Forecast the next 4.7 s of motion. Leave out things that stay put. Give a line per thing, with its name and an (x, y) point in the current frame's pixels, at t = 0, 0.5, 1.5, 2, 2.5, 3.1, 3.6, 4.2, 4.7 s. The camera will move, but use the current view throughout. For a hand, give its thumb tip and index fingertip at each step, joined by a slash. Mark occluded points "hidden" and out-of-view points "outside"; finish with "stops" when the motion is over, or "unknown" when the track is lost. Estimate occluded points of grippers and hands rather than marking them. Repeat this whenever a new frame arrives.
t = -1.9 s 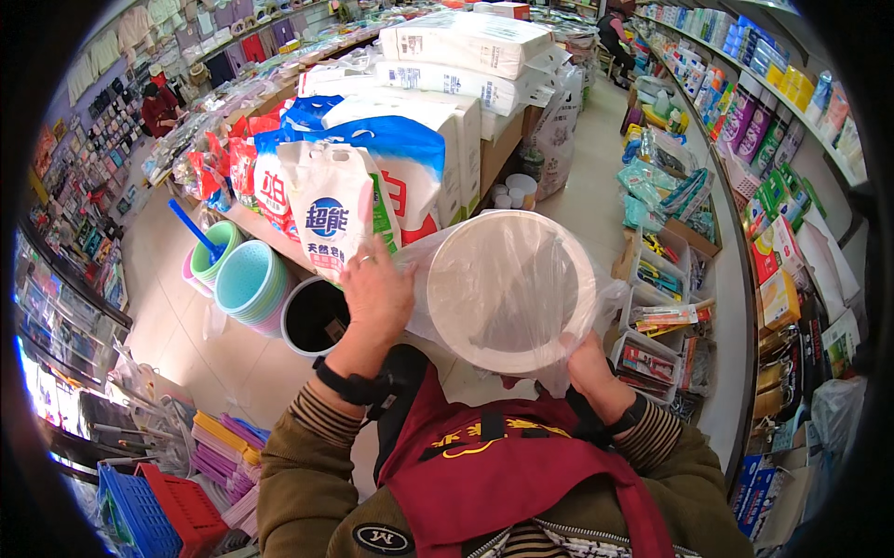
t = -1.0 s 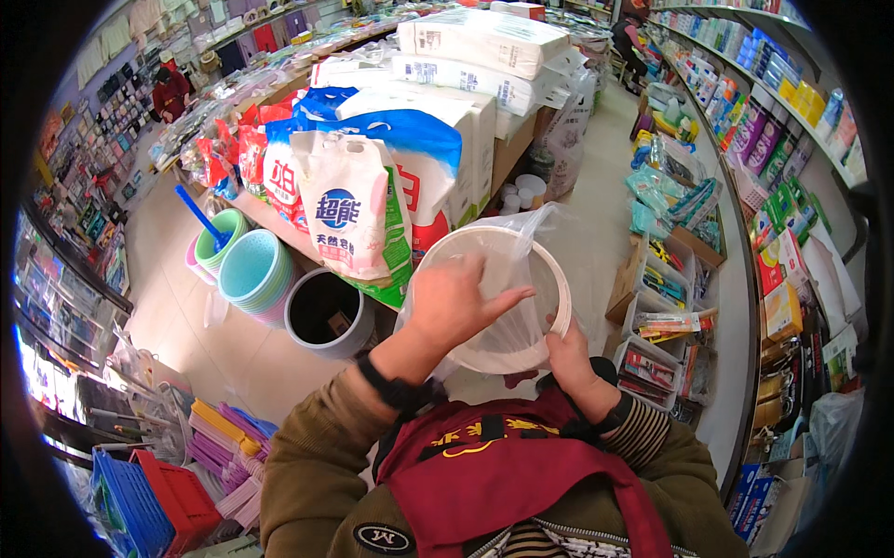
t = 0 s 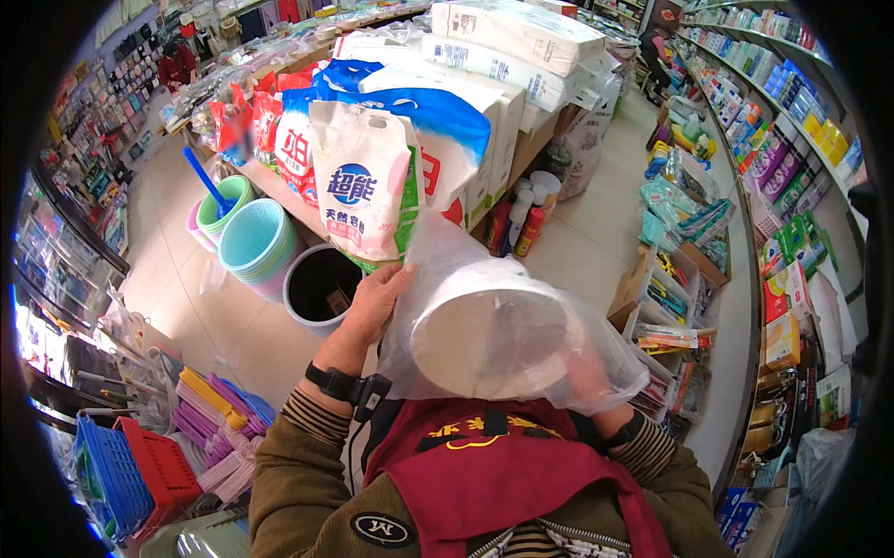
white round bin lid: (496, 335) (509, 326) (490, 235) (467, 285) (439, 334) (454, 340) (452, 356) (458, 306) (452, 356)
clear plastic bag: (496, 318) (478, 333) (455, 240) (459, 288) (461, 312) (522, 283) (531, 260) (436, 193) (456, 249)
left hand: (409, 269)/(415, 269) (395, 311)/(397, 309) (504, 379)/(511, 374) (328, 285)/(340, 287) (502, 242)/(491, 231) (531, 193)/(522, 200) (446, 314)/(453, 285) (388, 276)/(390, 274) (367, 222)/(373, 225)
right hand: (560, 351)/(559, 324) (567, 355)/(559, 346) (537, 314)/(522, 298) (540, 332)/(526, 320) (511, 318)/(508, 289) (499, 327)/(492, 306) (506, 317)/(498, 290) (538, 299)/(543, 259) (515, 324)/(502, 310)

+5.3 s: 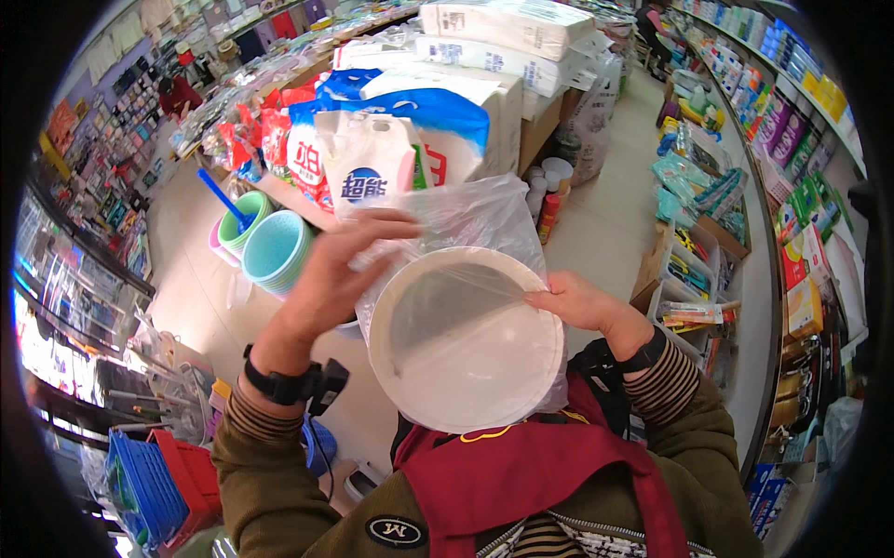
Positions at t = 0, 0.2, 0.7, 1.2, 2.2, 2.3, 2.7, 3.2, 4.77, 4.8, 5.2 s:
white round bin lid: (465, 339) (454, 348) (434, 357) (293, 304) (330, 283) (330, 282) (333, 286) (333, 286) (316, 325) stops
clear plastic bag: (461, 244) (467, 266) (443, 297) (298, 309) (332, 291) (332, 291) (335, 294) (335, 294) (311, 329) stops
pink patterned cloth: hidden hidden hidden (535, 338) (535, 338) (535, 338) (535, 338) (535, 338) (531, 329) (530, 330) (537, 320)
left hand: (387, 265)/(404, 239) (435, 299)/(450, 245) (387, 325)/(403, 299) (288, 348)/(287, 342) (322, 338)/(335, 337) (330, 335)/(340, 333) (340, 335)/(347, 329) (329, 336)/(342, 336) (340, 374)/(354, 390) (347, 374)/(358, 392) (458, 319)/(454, 320)
right hand: (526, 301)/(516, 301) (519, 302)/(508, 299) (491, 302)/(481, 293) (546, 308)/(541, 310) (554, 348)/(553, 354) (556, 348)/(556, 354) (556, 357)/(555, 359) (562, 365)/(562, 366) (515, 354)/(541, 327) (514, 355)/(543, 328) (535, 330)/(535, 335)

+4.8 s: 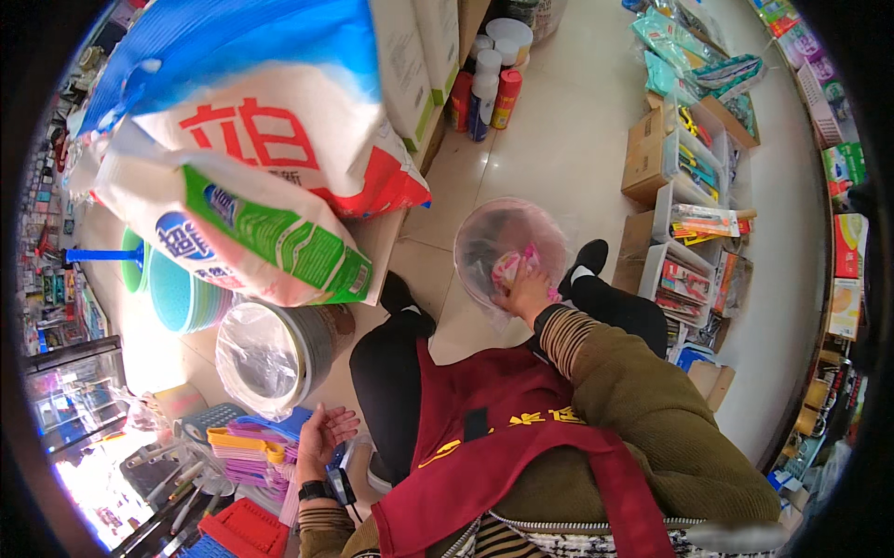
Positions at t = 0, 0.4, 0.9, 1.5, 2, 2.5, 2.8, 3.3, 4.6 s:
pink domed swing bin lid: (510, 251) (510, 251) (506, 259) (498, 205) (516, 240) (556, 303) (556, 245) (554, 231) (510, 354)
clear plastic wrapper bag: (510, 255) (510, 255) (506, 267) (500, 229) (521, 273) (556, 341) (553, 288) (561, 302) (511, 350)
pink patterned cloth: (515, 269) (527, 277) (608, 287) (646, 288) (673, 369) (621, 416) (613, 405) (597, 383) (617, 431)
left hand: (318, 402)/(339, 411) (421, 316)/(415, 311) (461, 263)/(449, 269) (432, 239)/(444, 230) (431, 293)/(448, 278) (460, 372)/(463, 347) (466, 415)/(436, 397) (493, 374)/(488, 373) (397, 311)/(387, 272)
right hand: (500, 298)/(528, 255) (525, 284)/(524, 283) (612, 271)/(601, 266) (659, 267)/(658, 245) (679, 321)/(659, 287) (625, 350)/(618, 307) (632, 332)/(627, 292) (618, 315)/(619, 282) (589, 380)/(567, 364)

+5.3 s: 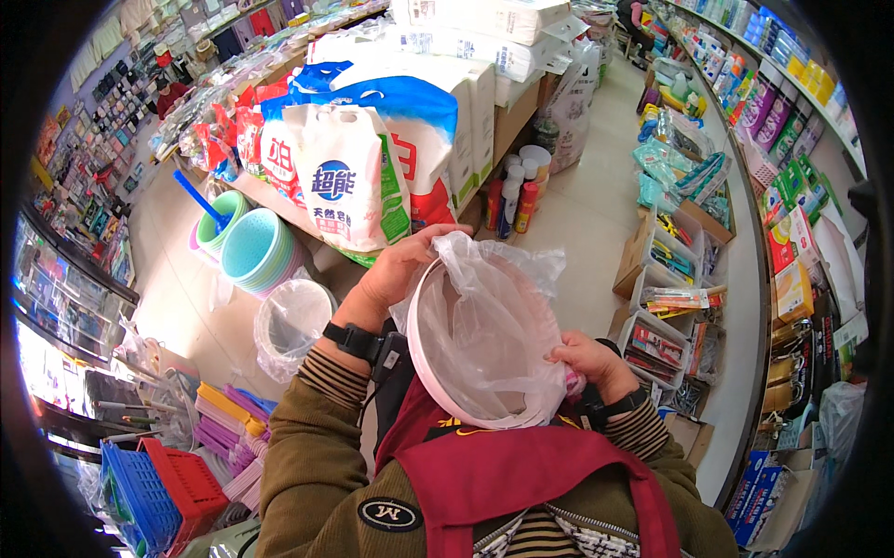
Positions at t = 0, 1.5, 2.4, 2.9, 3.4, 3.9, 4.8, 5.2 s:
pink domed swing bin lid: (486, 335) (535, 288) (479, 278) (366, 278) (369, 280) (453, 221) (511, 222) (541, 228)
clear plastic wrapper bag: (492, 314) (465, 300) (541, 270) (567, 289) (503, 305) stops
pink patterned cloth: (573, 381) (551, 386) (552, 358) (582, 335) (546, 318) (557, 323) (590, 240) (468, 217)
left hand: (447, 242)/(463, 240) (434, 354)/(443, 340) (425, 299)/(427, 275) (310, 322)/(307, 292) (314, 324)/(310, 297) (386, 285)/(380, 273) (459, 224)/(458, 176) (465, 273)/(467, 190)
right hand: (546, 358)/(528, 349) (561, 331)/(542, 326) (566, 302)/(557, 295) (589, 293)/(586, 294) (556, 272)/(541, 289) (578, 283)/(563, 289) (589, 253)/(597, 204) (482, 252)/(482, 232)

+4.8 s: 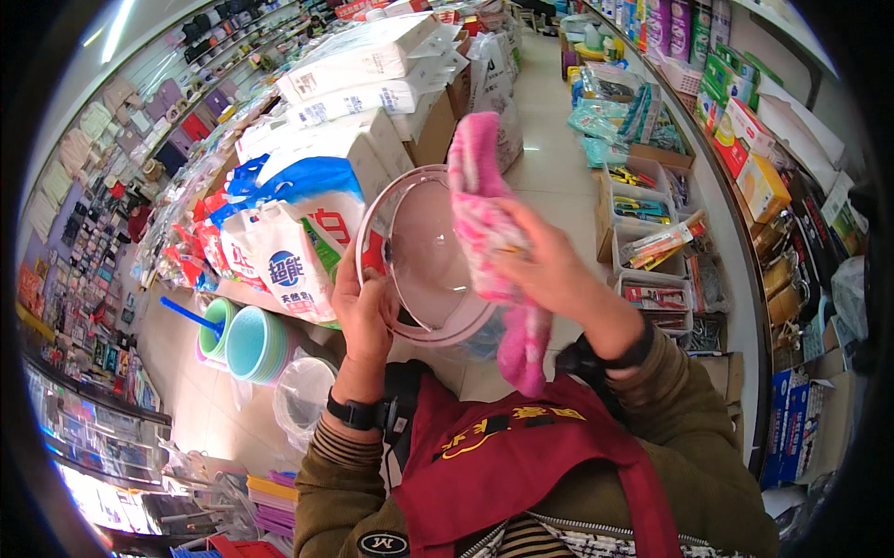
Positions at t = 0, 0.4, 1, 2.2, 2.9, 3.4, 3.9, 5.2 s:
pink domed swing bin lid: (426, 255) (443, 253) (436, 263) (419, 258) (392, 253) (453, 326) (433, 299) (421, 282)
pink patterned cloth: (496, 244) (401, 260) (448, 210) (424, 321) (438, 340) (374, 233) (511, 284) (490, 333)
left hand: (379, 276)/(366, 234) (388, 320)/(365, 249) (377, 311)/(360, 245) (363, 326)/(329, 261) (340, 312)/(311, 252) (391, 317)/(389, 267) (383, 328)/(373, 271) (392, 337)/(357, 275)
right hand: (499, 257)/(491, 207) (424, 286)/(420, 268) (452, 257)/(431, 225) (449, 360)/(428, 333) (460, 369)/(444, 343) (413, 296)/(382, 245) (496, 253)/(519, 251) (484, 282)/(472, 292)

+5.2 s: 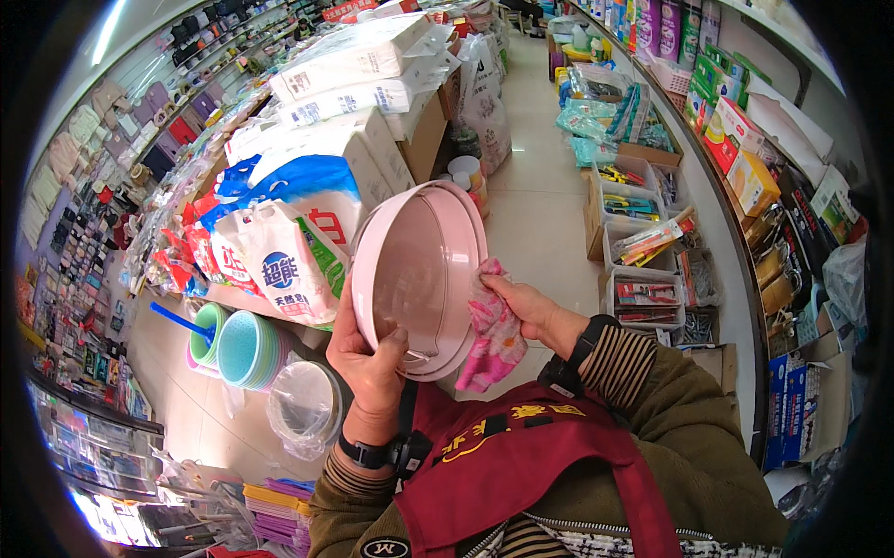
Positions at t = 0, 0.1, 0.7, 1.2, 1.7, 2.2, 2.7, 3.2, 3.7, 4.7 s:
pink domed swing bin lid: (420, 280) (420, 278) (450, 287) (435, 284) (411, 252) (429, 241) (419, 235) (387, 240) (411, 240) (374, 250)
pink patterned cloth: (489, 331) (486, 329) (484, 191) (486, 195) (486, 305) (543, 160) (477, 304) (468, 227) (475, 257) (539, 216)
left hand: (397, 335)/(358, 273) (401, 333)/(356, 274) (396, 288)/(375, 235) (380, 263)/(361, 226) (330, 271)/(314, 236) (392, 327)/(388, 286) (398, 336)/(355, 290) (373, 325)/(364, 296) (392, 335)/(341, 280) (350, 321)/(349, 295)
right hand: (482, 280)/(469, 290) (479, 277)/(467, 284) (496, 214)/(503, 178) (494, 220)/(507, 183) (491, 249)/(493, 246) (530, 171)/(556, 145) (471, 264)/(464, 282) (483, 257)/(478, 211) (486, 282)/(477, 233) (550, 226)/(553, 203)

